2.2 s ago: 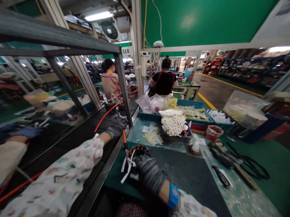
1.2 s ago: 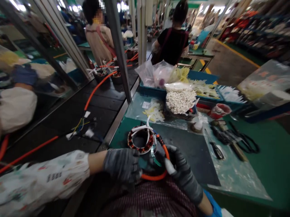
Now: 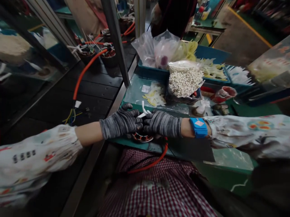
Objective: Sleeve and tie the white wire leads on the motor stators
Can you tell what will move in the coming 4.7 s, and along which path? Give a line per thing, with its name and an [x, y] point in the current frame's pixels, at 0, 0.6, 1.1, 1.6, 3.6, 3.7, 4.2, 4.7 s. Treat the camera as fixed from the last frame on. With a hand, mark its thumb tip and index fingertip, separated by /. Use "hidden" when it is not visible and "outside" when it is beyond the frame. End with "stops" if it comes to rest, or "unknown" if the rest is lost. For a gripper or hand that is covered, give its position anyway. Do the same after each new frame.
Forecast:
motor stator with orange cable and white leads: [143, 129] [146, 129] [149, 126] [149, 128] [150, 129] [151, 129] [146, 130] [145, 126]
curved green circuit board: hidden hidden hidden [163, 146] hidden [176, 118] [175, 128] [172, 125]
left hand: [136, 129]/[138, 129] [149, 143]/[146, 130] [149, 140]/[145, 136] [151, 139]/[155, 135] [156, 130]/[168, 134] [154, 124]/[164, 125] [160, 127]/[158, 124] [155, 94]/[150, 94]

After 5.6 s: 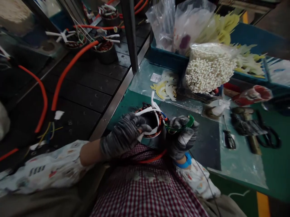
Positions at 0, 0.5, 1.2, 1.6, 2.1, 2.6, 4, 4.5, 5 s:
motor stator with orange cable and white leads: [150, 122] [147, 120] [151, 124] [153, 135] [155, 139] [154, 138] [162, 134] [165, 133] [165, 125]
curved green circuit board: [185, 124] [143, 122] [143, 137] hidden hidden hidden [157, 147] [159, 146] [158, 137]
pale crescent insulation piece: [150, 131] [140, 127] hidden hidden hidden hidden hidden hidden hidden
left hand: [143, 128]/[148, 129] [137, 141]/[145, 138] [152, 126]/[161, 113] [148, 144]/[157, 119] [148, 155]/[157, 127] [148, 147]/[153, 125] [161, 145]/[163, 123] [165, 146]/[173, 125] [161, 137]/[167, 113]
right hand: [188, 127]/[179, 122] [145, 128]/[139, 118] [144, 137]/[141, 133] [145, 146]/[140, 143] [145, 152]/[138, 149] [153, 157]/[144, 157] [168, 144]/[170, 125] unknown

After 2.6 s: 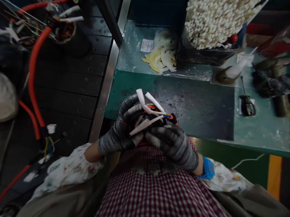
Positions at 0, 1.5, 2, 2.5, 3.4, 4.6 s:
motor stator with orange cable and white leads: [149, 119] [157, 113] [159, 111] [158, 102] [148, 94] [153, 99]
curved green circuit board: hidden [156, 127] [156, 126] [154, 117] [140, 103] [153, 108]
left hand: [146, 129]/[145, 105] [161, 125]/[158, 100] [164, 125]/[170, 101] [159, 117]/[162, 87] [135, 115]/[151, 110] [157, 113]/[151, 110]
right hand: [154, 138]/[144, 139] [169, 123]/[168, 102] unknown

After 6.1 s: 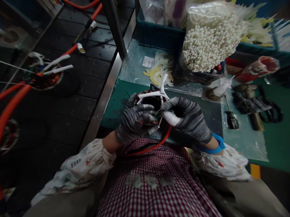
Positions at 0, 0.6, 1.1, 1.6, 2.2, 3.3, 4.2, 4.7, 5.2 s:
curved green circuit board: hidden hidden [154, 119] [148, 118] [158, 115] [162, 109] [163, 108] hidden hidden
white cable tie: [159, 119] [158, 124] [156, 127] [167, 111] [180, 91] stops
white cable tie: hidden hidden hidden hidden hidden hidden hidden [158, 109] [161, 119]
left hand: [157, 125]/[153, 122] [157, 126]/[156, 121] [158, 125]/[156, 122] [145, 120]/[149, 117] [139, 116]/[148, 117] [156, 118]/[151, 115] [157, 119]/[152, 113] [153, 118]/[155, 113] [154, 119]/[153, 114]
right hand: [161, 113]/[161, 112] [159, 120]/[158, 120] [154, 133]/[152, 135] unknown

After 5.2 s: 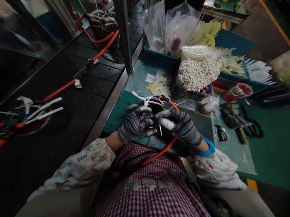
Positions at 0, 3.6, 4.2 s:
motor stator with orange cable and white leads: [152, 113] hidden [179, 123]
white cable tie: [160, 128] hidden [183, 151]
small white glue bottle: [210, 106] [173, 152] [188, 140]
right hand: [159, 118]/[156, 118] [171, 150]/[167, 142] [185, 136]/[185, 132]

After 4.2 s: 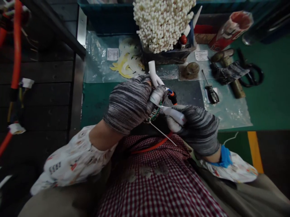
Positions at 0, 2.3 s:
small white glue bottle: [174, 115] [192, 69]

